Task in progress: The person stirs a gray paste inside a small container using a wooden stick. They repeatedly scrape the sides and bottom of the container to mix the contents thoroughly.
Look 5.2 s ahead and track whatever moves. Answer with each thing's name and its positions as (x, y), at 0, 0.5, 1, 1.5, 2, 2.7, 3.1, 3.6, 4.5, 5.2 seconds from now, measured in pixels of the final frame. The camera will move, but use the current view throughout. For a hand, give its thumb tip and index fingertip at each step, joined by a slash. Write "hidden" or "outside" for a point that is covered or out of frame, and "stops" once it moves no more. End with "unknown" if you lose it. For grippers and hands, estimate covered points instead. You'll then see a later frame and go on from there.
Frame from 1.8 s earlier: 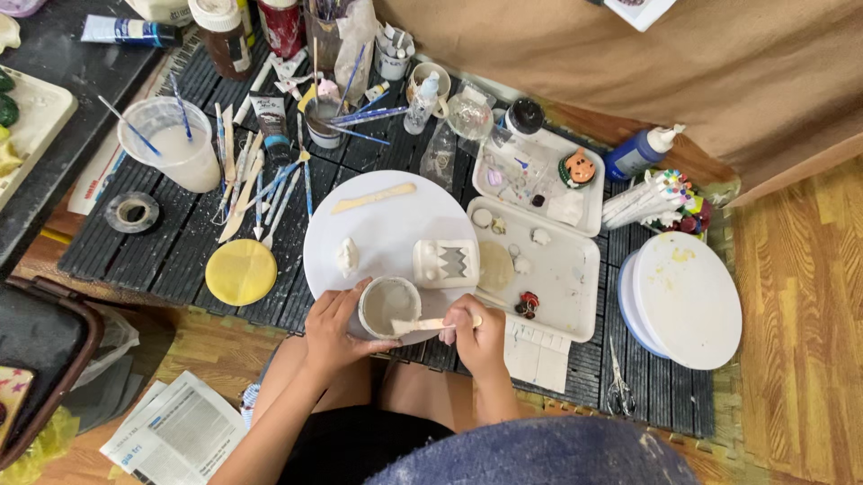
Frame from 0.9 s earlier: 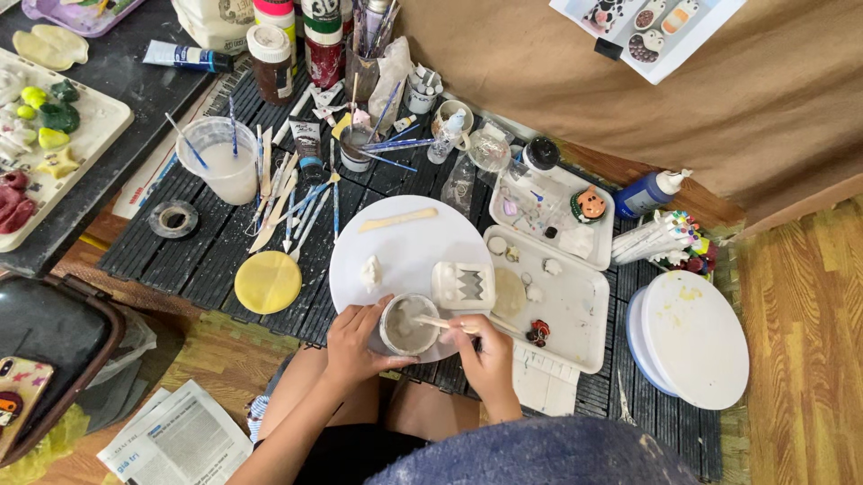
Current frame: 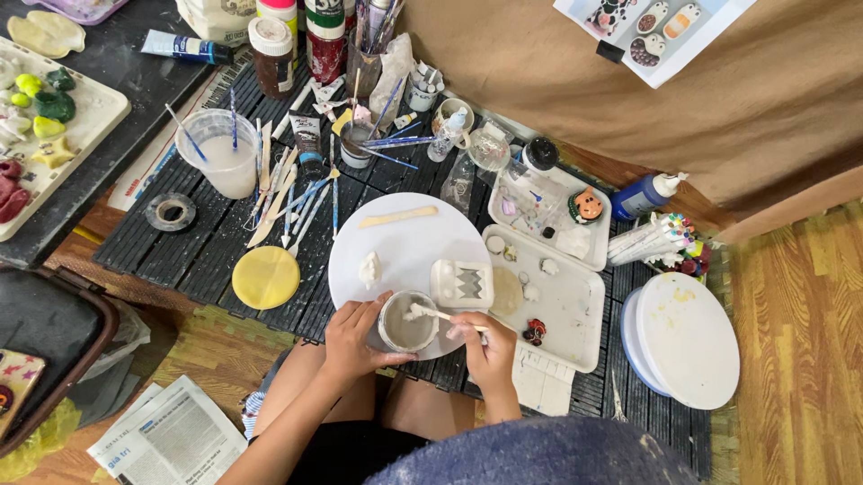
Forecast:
wooden stirring stick: (446, 318) (432, 331) (438, 331) (434, 328) (435, 325) (445, 324) (437, 326) (444, 324) (436, 315) (441, 326)
right hand: (464, 319)/(456, 317) (449, 334)/(438, 339) (459, 332)/(447, 335) (458, 331)/(444, 332) (461, 331)/(448, 334) (463, 324)/(450, 332) (453, 322)/(443, 337) (468, 330)/(457, 334) (446, 326)/(445, 319) (477, 319)/(462, 328)

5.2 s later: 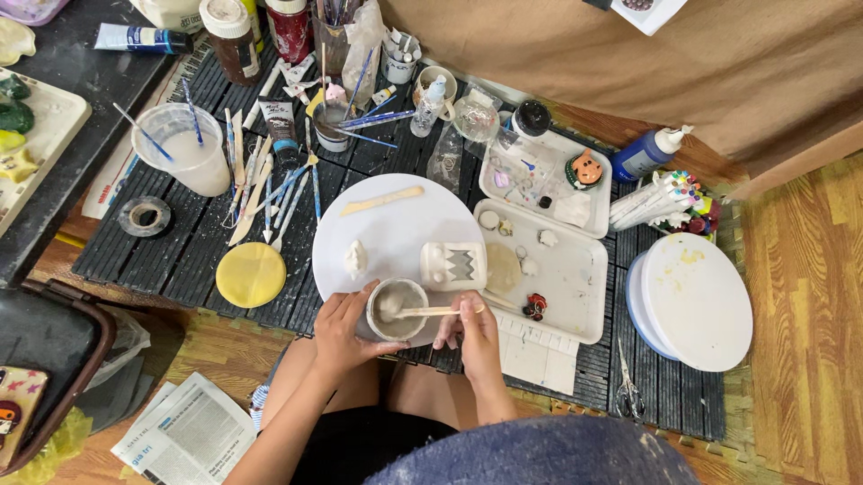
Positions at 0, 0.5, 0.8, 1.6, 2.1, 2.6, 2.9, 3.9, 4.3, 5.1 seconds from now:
wooden stirring stick: (433, 311) (428, 312) (425, 324) (415, 320) (428, 314) (424, 315) (441, 312) (438, 310) (435, 316) (417, 318)
right hand: (469, 301)/(454, 312) (447, 329)/(439, 327) (445, 331)/(435, 335) (436, 328)/(428, 331) (458, 322)/(445, 323) (444, 326)/(435, 327) (465, 318)/(457, 319) (477, 308)/(459, 311) (456, 318)/(443, 317) (443, 329)/(436, 336)

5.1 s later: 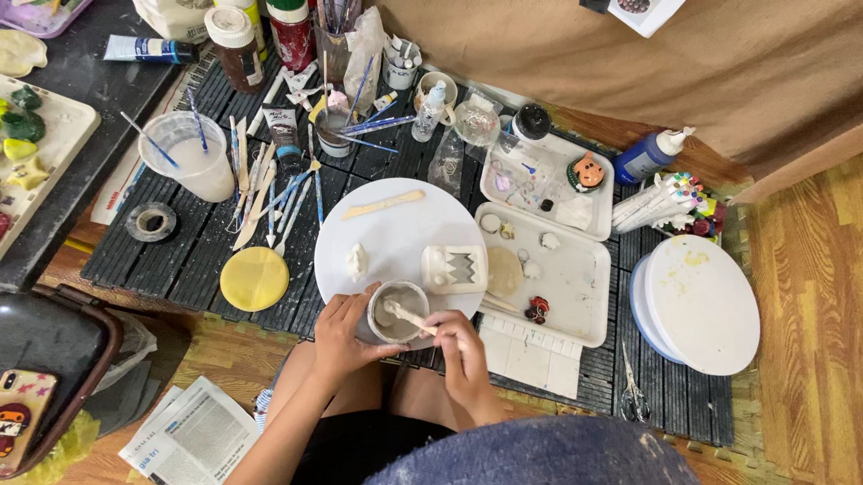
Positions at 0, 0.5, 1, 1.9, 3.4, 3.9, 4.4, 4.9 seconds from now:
wooden stirring stick: (418, 322) (428, 323) (431, 317) (430, 319) (452, 313) (456, 315) (461, 313) (453, 307)
right hand: (445, 333)/(437, 340) (460, 322)/(454, 291) (446, 327)/(447, 297) (459, 319)/(450, 318) (507, 308)/(490, 316) (518, 311)/(500, 317) (521, 308)/(504, 315) (501, 291)/(485, 300)

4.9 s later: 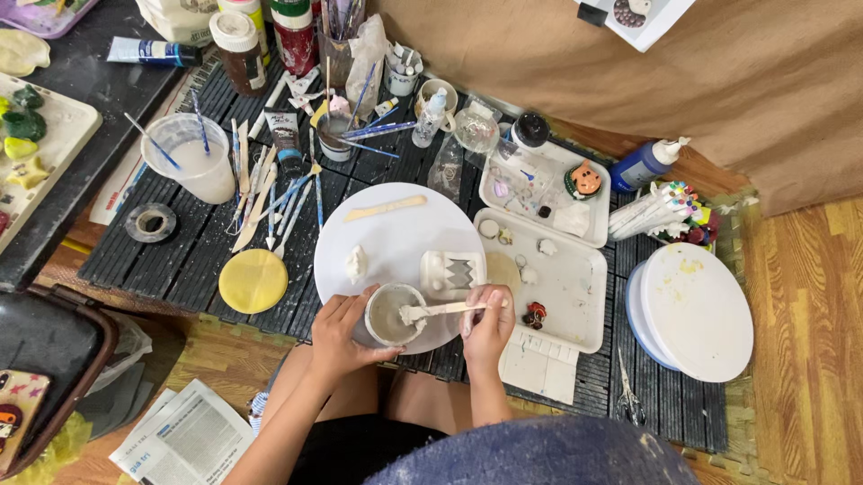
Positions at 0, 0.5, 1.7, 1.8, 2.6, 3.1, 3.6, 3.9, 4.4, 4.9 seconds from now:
wooden stirring stick: (452, 309) (458, 311) (461, 296) (452, 293) (460, 318) (487, 301) (465, 314) (462, 320) (460, 354) (465, 324)
right hand: (499, 293)/(483, 302) (505, 298)/(492, 306) (513, 313)/(497, 307) (504, 302)/(487, 303) (520, 331)/(500, 332) (532, 332)/(523, 327) (519, 322)/(506, 320) (517, 338)/(503, 337) (521, 353)/(505, 355) (527, 340)/(515, 339)

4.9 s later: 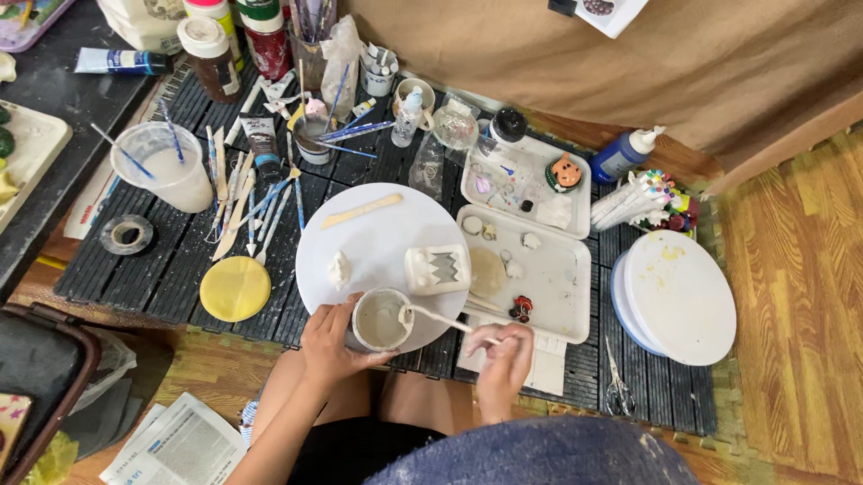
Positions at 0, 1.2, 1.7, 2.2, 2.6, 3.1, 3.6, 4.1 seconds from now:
wooden stirring stick: (450, 323) (395, 324) (404, 330) (415, 324) (407, 318) (424, 322) stops
right hand: (512, 336)/(500, 336) (427, 337)/(414, 351) (446, 332)/(435, 356) (454, 311)/(445, 333) (430, 318)/(421, 316) (435, 320)/(430, 321) stops

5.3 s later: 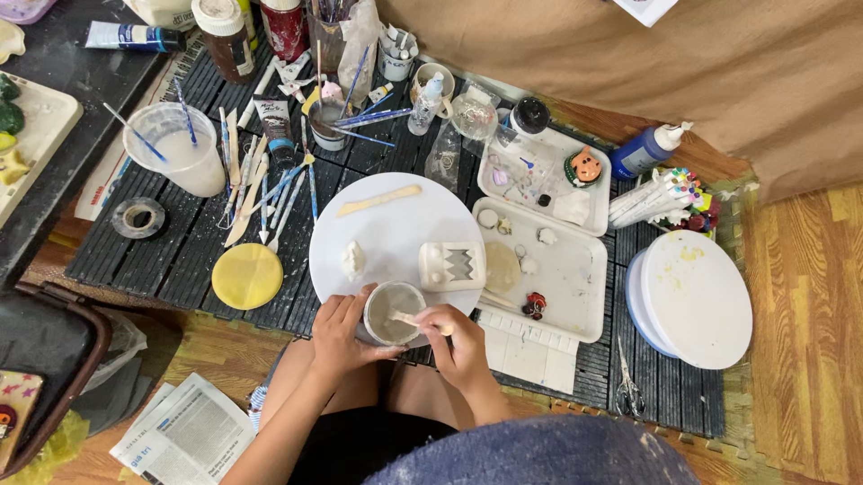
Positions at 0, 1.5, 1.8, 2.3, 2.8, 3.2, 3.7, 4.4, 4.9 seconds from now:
wooden stirring stick: (419, 323) (435, 315) (443, 314) (449, 310) (434, 335) (425, 327) (427, 325) (428, 312) (422, 331)
right hand: (428, 324)/(427, 324) (459, 320)/(452, 317) (474, 322)/(465, 317) (482, 313)/(474, 311) (451, 340)/(449, 339) (436, 330)/(432, 324) (443, 325)/(436, 327) (431, 324)/(436, 320) (440, 319)/(428, 326)

